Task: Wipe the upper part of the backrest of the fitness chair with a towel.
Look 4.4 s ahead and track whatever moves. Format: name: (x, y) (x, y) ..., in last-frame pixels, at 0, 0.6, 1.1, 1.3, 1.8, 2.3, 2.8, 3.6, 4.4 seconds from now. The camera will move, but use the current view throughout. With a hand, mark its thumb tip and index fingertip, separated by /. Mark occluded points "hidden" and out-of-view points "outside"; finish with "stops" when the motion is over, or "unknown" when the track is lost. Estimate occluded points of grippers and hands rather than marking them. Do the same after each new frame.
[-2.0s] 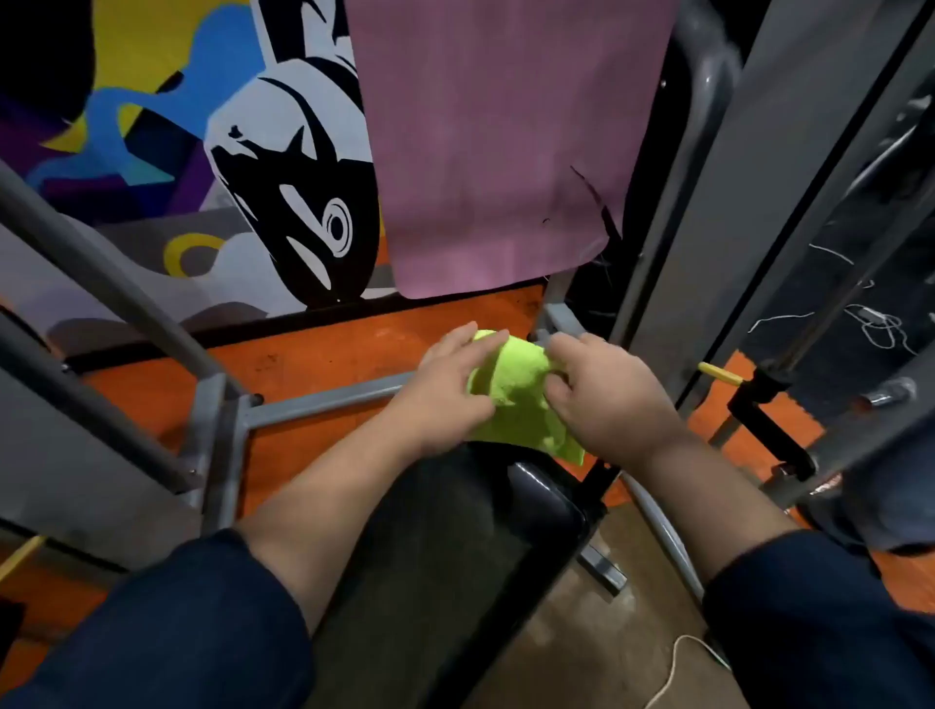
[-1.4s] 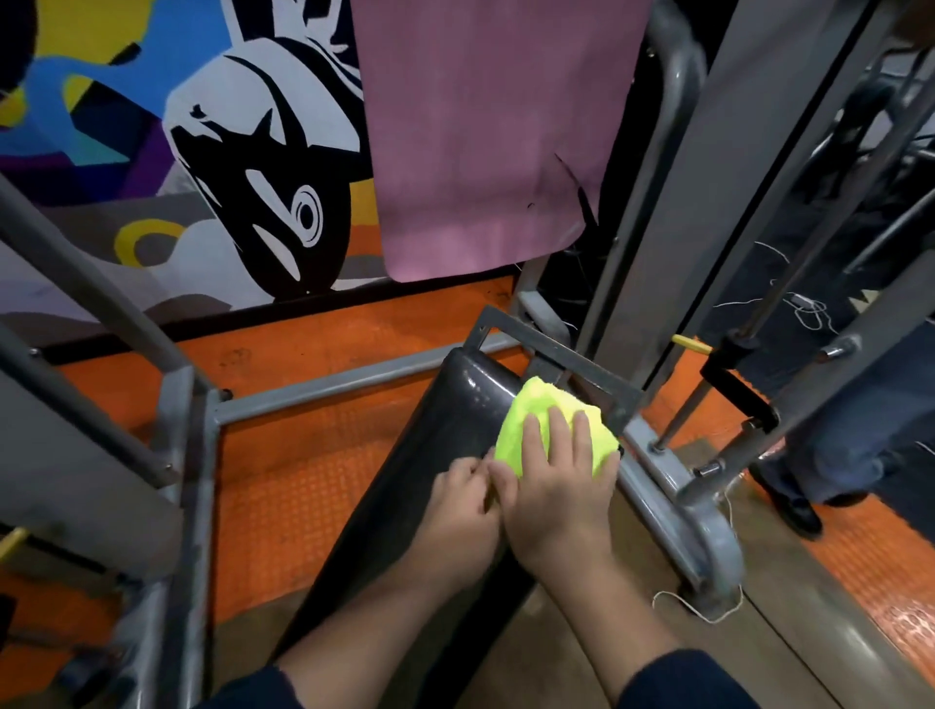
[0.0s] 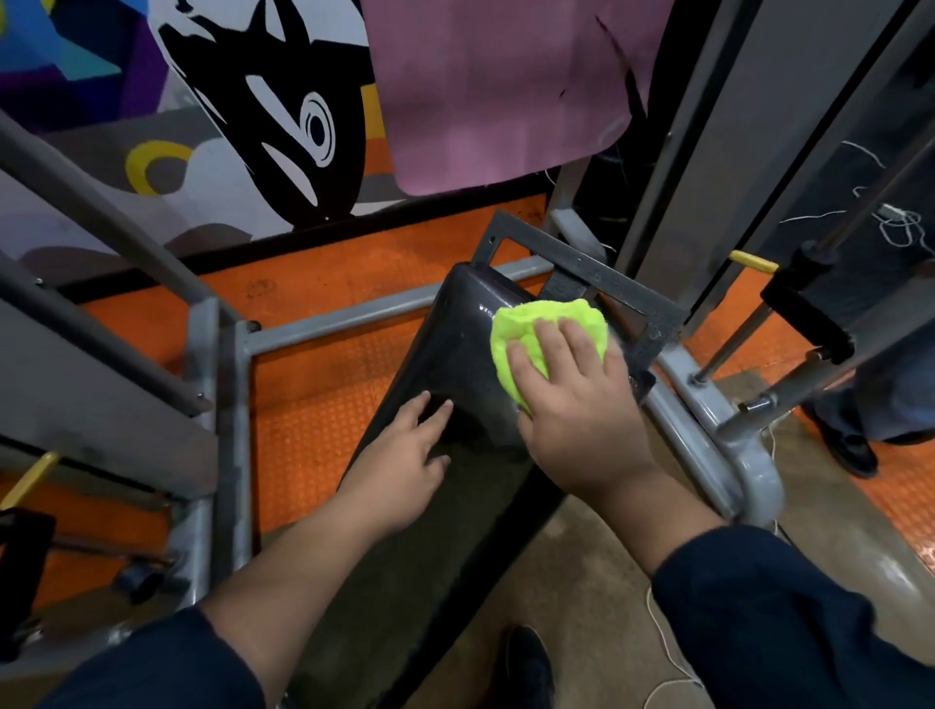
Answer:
neon green towel: (546, 342) (510, 326) (498, 314) (481, 317) (462, 297) (446, 298) (421, 308) (424, 317) (445, 355)
left hand: (445, 452)/(448, 393) (446, 454)/(450, 394) (447, 457)/(454, 395) (449, 459)/(457, 397) (446, 458)/(453, 393) (443, 463)/(455, 396) (440, 470)/(445, 397) (428, 497)/(425, 430) (424, 502)/(428, 431)
right hand: (530, 406)/(528, 349) (506, 398)/(497, 337) (498, 380)/(486, 323) (487, 386)/(470, 329) (459, 360)/(446, 309) (454, 359)/(438, 316) (415, 361)/(403, 328) (427, 366)/(409, 332) (465, 416)/(440, 375)

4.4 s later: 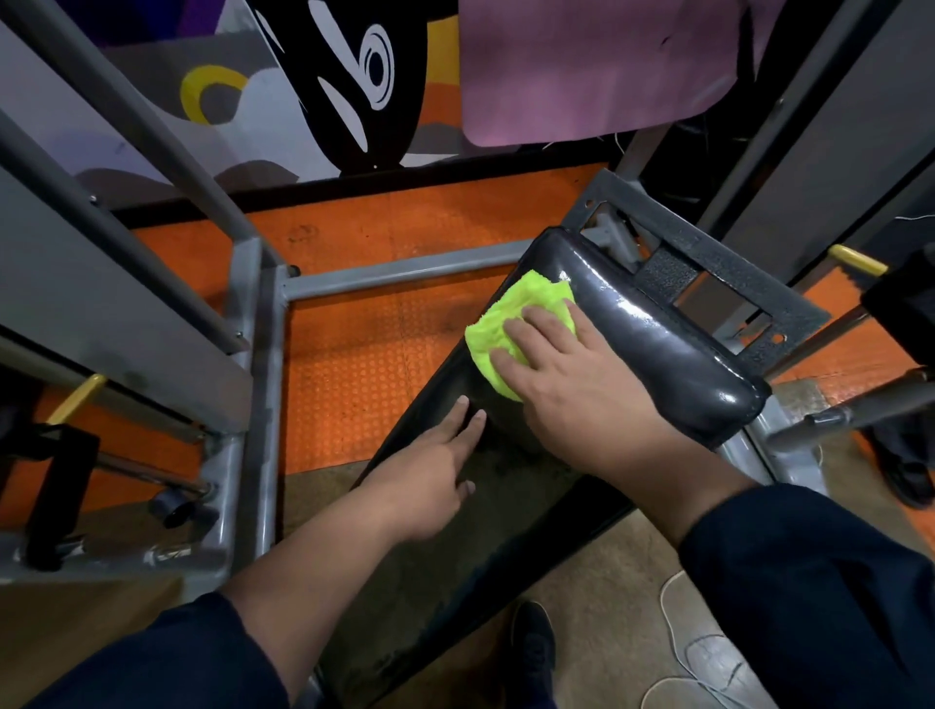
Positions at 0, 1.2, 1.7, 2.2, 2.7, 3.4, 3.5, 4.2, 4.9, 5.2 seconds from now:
neon green towel: (517, 325) (547, 367) (564, 373) (574, 407) (588, 399) (576, 413) (585, 427) (563, 433) (550, 417) (545, 417)
right hand: (533, 395)/(508, 346) (560, 435)/(537, 391) (581, 436)/(555, 395) (598, 470)/(565, 428) (600, 475)/(575, 421) (589, 486)/(565, 438) (602, 497)/(578, 449) (570, 492)/(556, 455) (561, 466)/(547, 440) (556, 467)/(540, 440)

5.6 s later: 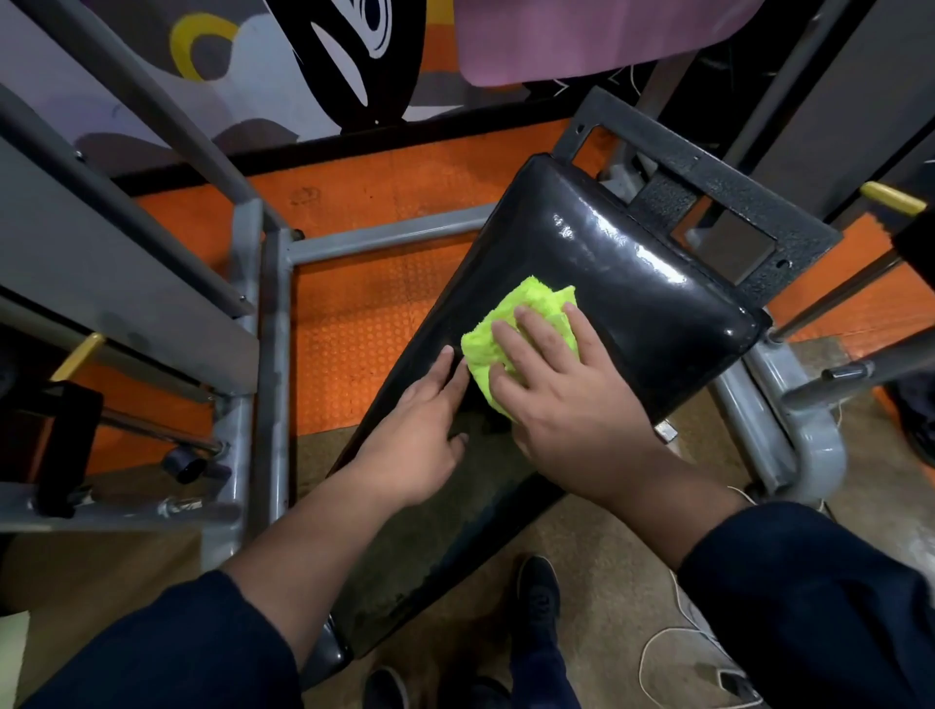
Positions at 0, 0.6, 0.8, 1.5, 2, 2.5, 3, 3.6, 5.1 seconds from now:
neon green towel: (517, 336) (490, 331) (484, 344) (458, 317) (437, 310) (432, 298) (417, 312) (415, 308) (435, 373)
left hand: (466, 435)/(470, 348) (444, 435)/(433, 375) (448, 442)/(438, 377) (441, 447)/(437, 381) (438, 447)/(440, 381) (437, 446)/(436, 379) (435, 444)/(439, 381) (433, 442)/(435, 387) (435, 473)/(426, 423)
right hand: (514, 405)/(504, 367) (492, 397)/(486, 365) (493, 405)/(484, 375) (469, 375)/(459, 344) (450, 368)/(435, 336) (435, 351)/(421, 316) (420, 362)/(404, 330) (413, 355)/(399, 323) (449, 427)/(435, 396)

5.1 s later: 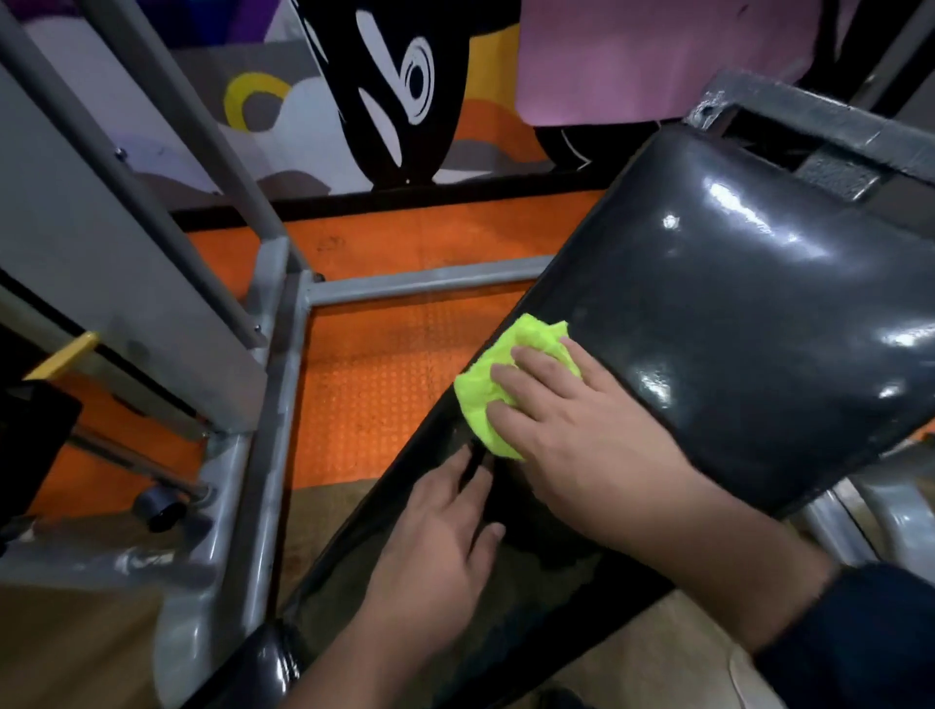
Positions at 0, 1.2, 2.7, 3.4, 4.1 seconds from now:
neon green towel: (511, 380) (528, 436) (566, 489) (578, 493) (562, 528)
left hand: (503, 516)/(491, 448) (482, 497)/(497, 457) (475, 498)/(491, 453) (471, 492)/(485, 446) (472, 506)/(482, 454)
right hand: (530, 450)/(507, 411) (528, 488)/(527, 445) (575, 562)/(561, 503) (575, 565)/(562, 504) (576, 601)/(552, 542)

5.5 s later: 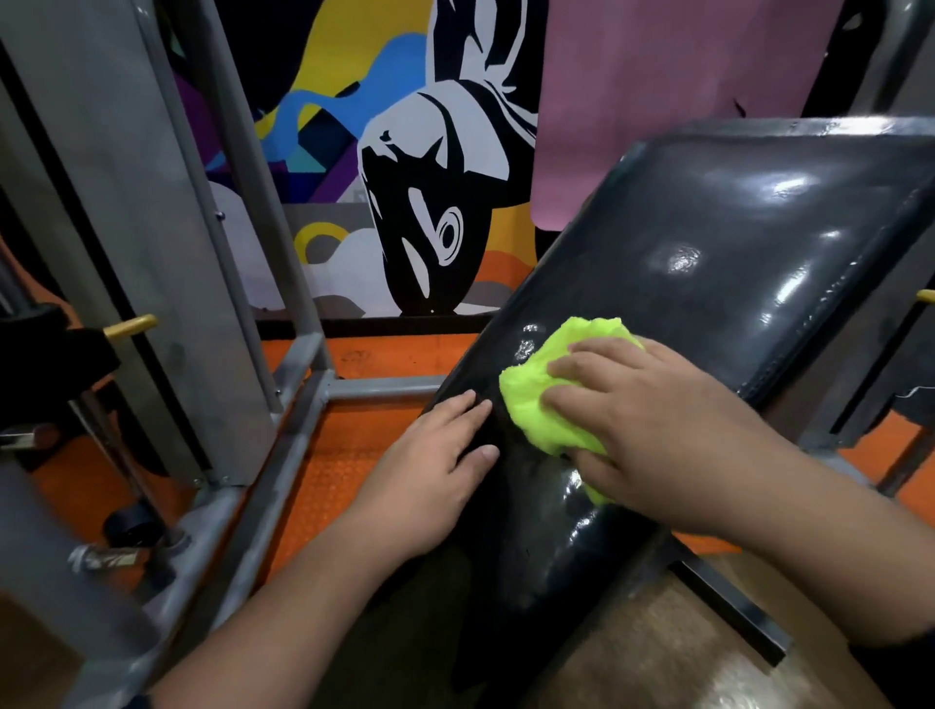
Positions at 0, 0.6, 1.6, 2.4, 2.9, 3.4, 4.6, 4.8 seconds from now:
neon green towel: (561, 387) (538, 383) (480, 390) (461, 381) (450, 361) (440, 379) (415, 409) (414, 396)
left hand: (493, 442)/(490, 390) (462, 448)/(464, 410) (469, 465)/(468, 427) (466, 467)/(466, 420) (470, 479)/(462, 422) (467, 484)/(461, 425) (436, 505)/(433, 456) (434, 501)/(430, 455)
right hand: (579, 452)/(566, 418) (549, 441)/(542, 415) (488, 429)/(477, 404) (472, 411)/(454, 387) (449, 393)/(436, 364) (446, 379)/(433, 356) (421, 424)/(410, 400) (416, 425)/(403, 392)

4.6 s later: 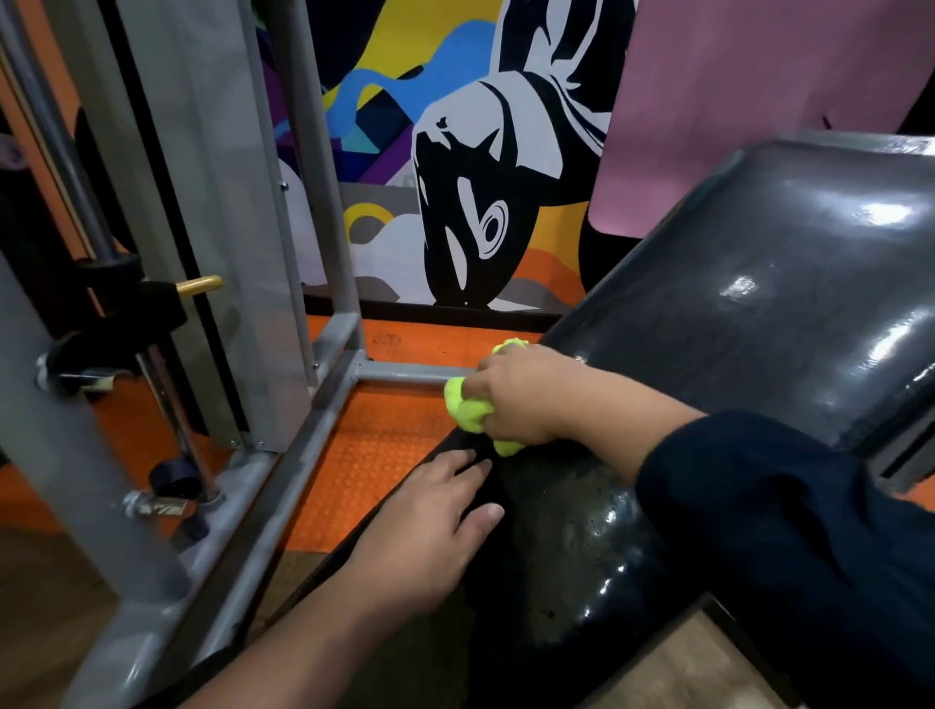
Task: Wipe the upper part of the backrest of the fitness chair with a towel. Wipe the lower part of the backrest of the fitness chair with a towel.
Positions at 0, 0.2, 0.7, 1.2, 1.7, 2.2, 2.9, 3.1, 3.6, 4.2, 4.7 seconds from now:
neon green towel: (475, 398) (475, 384) (488, 389) (500, 414) (510, 435) (509, 440) (529, 457) (527, 472) (536, 480) (545, 511) (567, 543)
left hand: (497, 497)/(493, 446) (494, 492)/(488, 445) (493, 495)/(490, 447) (495, 501)/(493, 455) (494, 507)/(496, 467) (498, 509)/(509, 472) (461, 508)/(497, 471) (465, 521)/(507, 491) (453, 523)/(490, 466) (459, 522)/(479, 459) (457, 537)/(467, 476)
right hand: (482, 413)/(469, 388) (477, 414)/(463, 378) (492, 414)/(476, 382) (505, 446)/(487, 416) (516, 473)/(497, 442) (505, 497)/(492, 458) (537, 508)/(518, 473) (535, 534)/(520, 494) (544, 560)/(523, 518) (563, 607)/(537, 556) (601, 640)/(559, 574)

